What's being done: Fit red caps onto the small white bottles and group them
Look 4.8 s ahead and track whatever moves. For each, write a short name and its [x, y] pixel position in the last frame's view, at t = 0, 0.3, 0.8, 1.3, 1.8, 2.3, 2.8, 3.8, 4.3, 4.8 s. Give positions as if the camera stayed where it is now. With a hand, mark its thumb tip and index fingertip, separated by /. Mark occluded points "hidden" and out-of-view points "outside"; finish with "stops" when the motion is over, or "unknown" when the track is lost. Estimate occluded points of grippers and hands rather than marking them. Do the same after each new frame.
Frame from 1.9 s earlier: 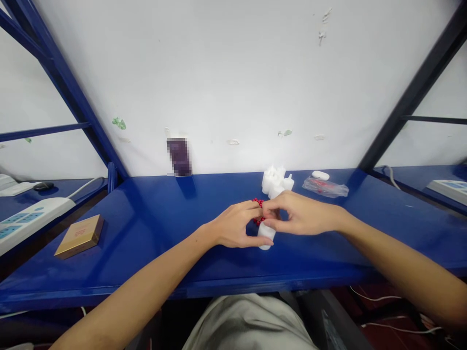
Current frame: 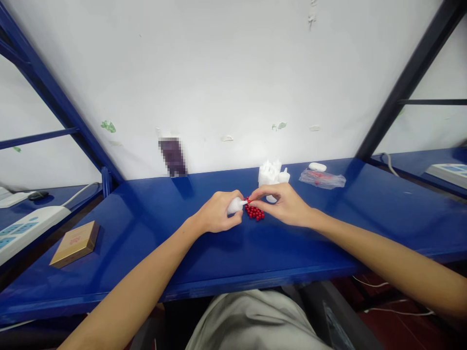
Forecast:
white plastic nozzle top: [236, 205] [238, 207] [225, 197] [237, 207] [219, 194] hidden hidden hidden [213, 195] [213, 195]
white plastic nozzle top: hidden hidden hidden hidden hidden hidden hidden hidden [215, 176] [213, 191]
small red cap: [248, 200] [246, 205] [236, 196] [227, 190] [220, 185] hidden hidden hidden [213, 187] hidden
small red cap: hidden hidden hidden hidden hidden hidden hidden hidden [219, 168] [213, 182]
left hand: [240, 212]/[243, 207] [251, 213]/[245, 209] [237, 195]/[226, 207] [251, 205]/[241, 215] [195, 173]/[203, 186] [219, 184]/[221, 197] [232, 193]/[229, 206] [233, 194]/[226, 209] [199, 173]/[203, 186] [195, 168]/[199, 182]
right hand: [253, 203]/[249, 203] [251, 207]/[247, 208] [254, 204]/[245, 204] [251, 214]/[245, 210] [221, 190]/[221, 190] [253, 217]/[252, 219] [257, 215]/[256, 220] [231, 203]/[226, 200] [221, 175]/[220, 174] [217, 186]/[216, 184]

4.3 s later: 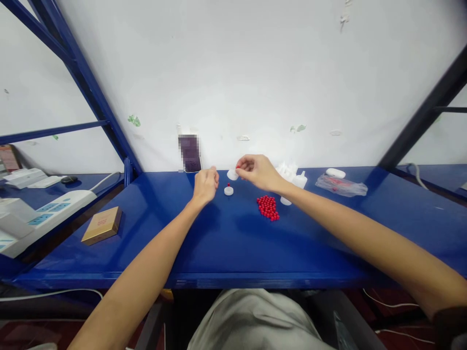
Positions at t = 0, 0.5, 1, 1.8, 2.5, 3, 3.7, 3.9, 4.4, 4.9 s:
white plastic nozzle top: [233, 174] [228, 188] hidden hidden hidden [226, 188] stops
small red cap: [238, 166] [228, 180] [228, 182] [228, 182] [228, 182] [228, 182] hidden hidden hidden hidden
small red cap: hidden hidden hidden [246, 189] [237, 173] [232, 164] [227, 174] stops
left hand: [215, 170]/[217, 183] [212, 165]/[214, 178] [248, 189]/[246, 204] [245, 184]/[243, 207] [236, 183]/[232, 198] [205, 170]/[212, 178] [230, 174]/[229, 186] [241, 181]/[236, 199] [242, 182]/[240, 206] [244, 185]/[241, 208]
right hand: [237, 173]/[235, 173] [231, 184]/[229, 182] [269, 214]/[268, 215] [249, 194]/[247, 193] [234, 188]/[230, 188] [231, 166]/[232, 167] [250, 197]/[247, 195] [263, 213]/[262, 213] [258, 204]/[257, 208] [244, 194]/[238, 191]

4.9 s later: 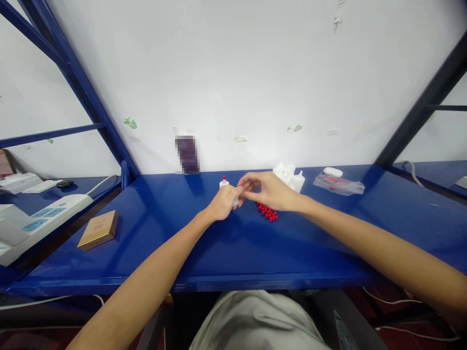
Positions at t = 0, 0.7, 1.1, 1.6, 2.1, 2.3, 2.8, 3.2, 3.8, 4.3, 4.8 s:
white plastic nozzle top: [236, 201] [227, 183] [223, 175] [223, 177] stops
white plastic nozzle top: hidden hidden hidden hidden hidden [236, 198] [229, 193] [224, 189] hidden hidden [208, 177]
white plastic nozzle top: hidden hidden hidden hidden hidden hidden hidden hidden [288, 183] [287, 188] [294, 201]
white plastic nozzle top: hidden hidden hidden hidden hidden hidden hidden hidden [284, 199] [284, 202] [291, 213]
left hand: [243, 186]/[240, 209] [227, 176]/[231, 188] unknown
right hand: [242, 195]/[236, 192] [228, 182]/[224, 185] [225, 169]/[226, 170] [255, 199]/[254, 199] [254, 197]/[255, 199] [242, 186]/[242, 190] [237, 188]/[232, 192] [247, 177]/[239, 178] [290, 174]/[285, 171] [285, 186]/[285, 189] [289, 196]/[287, 200]

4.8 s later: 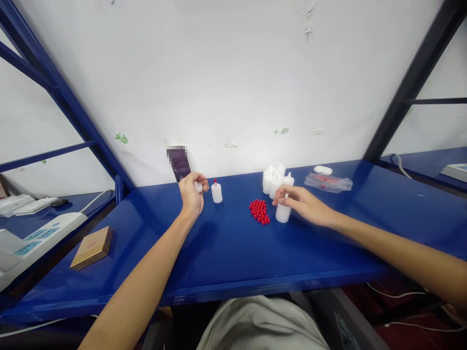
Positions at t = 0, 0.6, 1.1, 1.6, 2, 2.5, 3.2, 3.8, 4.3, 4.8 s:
white plastic nozzle top: [198, 187] [216, 180] stops
white plastic nozzle top: [285, 203] [291, 197] [280, 197] [277, 202] [280, 203] hidden hidden [226, 198] [224, 194] [224, 194]
left hand: [199, 175]/[201, 181] [216, 174]/[218, 173] [212, 174]/[211, 167] [261, 225]/[267, 221] [262, 225]/[264, 225] [266, 217]/[266, 215] [267, 214]/[267, 215] [226, 195]/[226, 193] [247, 208]/[252, 207] [258, 221]/[259, 220]
right hand: [279, 199]/[278, 203] [271, 201]/[283, 204] [273, 188]/[274, 205] [267, 193]/[269, 209] [271, 193]/[273, 212] [264, 211]/[271, 225] [262, 213]/[269, 222] [262, 208]/[263, 214] [266, 203]/[269, 212] [265, 199]/[266, 206]

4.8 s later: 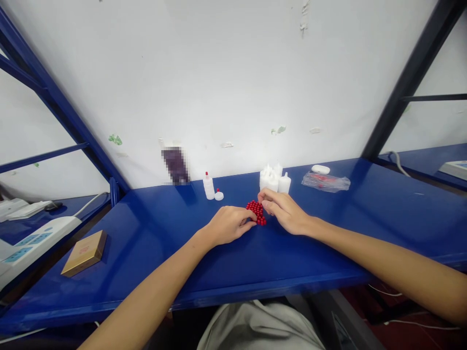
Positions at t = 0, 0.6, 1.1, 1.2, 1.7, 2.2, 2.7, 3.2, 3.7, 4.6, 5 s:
white plastic nozzle top: hidden hidden hidden [263, 207] [218, 187] [219, 190] stops
small red cap: hidden hidden hidden [253, 205] [215, 183] [216, 184] stops
left hand: [255, 223]/[256, 222] [259, 220]/[263, 219] [261, 218]/[264, 216] [255, 208]/[255, 206] [216, 188]/[217, 186] [227, 194]/[230, 189] [248, 215]/[255, 211] [257, 216]/[264, 204] [254, 210]/[255, 205] [260, 224]/[264, 224] [262, 222]/[267, 222]
right hand: [262, 201]/[263, 207] [255, 217]/[255, 224] [255, 213]/[250, 205] [254, 211]/[251, 200] [260, 212]/[261, 212] [272, 224]/[264, 217] [271, 226]/[269, 225] [260, 208]/[261, 207] [265, 197]/[252, 202] [263, 221]/[244, 201] [263, 219]/[244, 199]

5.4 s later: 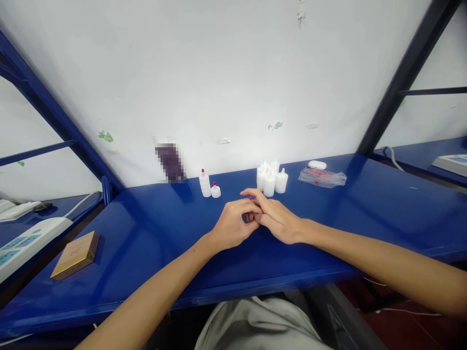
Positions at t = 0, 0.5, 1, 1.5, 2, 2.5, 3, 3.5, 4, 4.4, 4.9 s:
white plastic nozzle top: hidden hidden [273, 206] [273, 205] [274, 206] [269, 194] [261, 205] [263, 207] [254, 200] [247, 195] [214, 178]
white plastic nozzle top: hidden hidden [273, 211] [272, 212] [273, 211] [267, 199] hidden hidden hidden [264, 202] [304, 155]
small red cap: hidden hidden hidden hidden hidden hidden [252, 201] [256, 206] [246, 197] [238, 190] [211, 172]
left hand: [259, 219]/[264, 220] [260, 217]/[264, 217] [214, 178]/[213, 178] [216, 180]/[216, 173] [248, 218]/[253, 214] [249, 220]/[249, 220] [254, 202]/[250, 200] [257, 211]/[256, 207] [258, 217]/[263, 214] [240, 192]/[239, 191] [213, 175]/[213, 173]
right hand: [259, 216]/[241, 196] [260, 211]/[245, 194] [270, 201]/[259, 192] [271, 199]/[263, 193] [273, 214]/[273, 210] [267, 204]/[265, 199] [261, 215]/[260, 213] [264, 219]/[258, 214] [253, 212]/[255, 222] [259, 206]/[254, 201] [297, 158]/[297, 148]

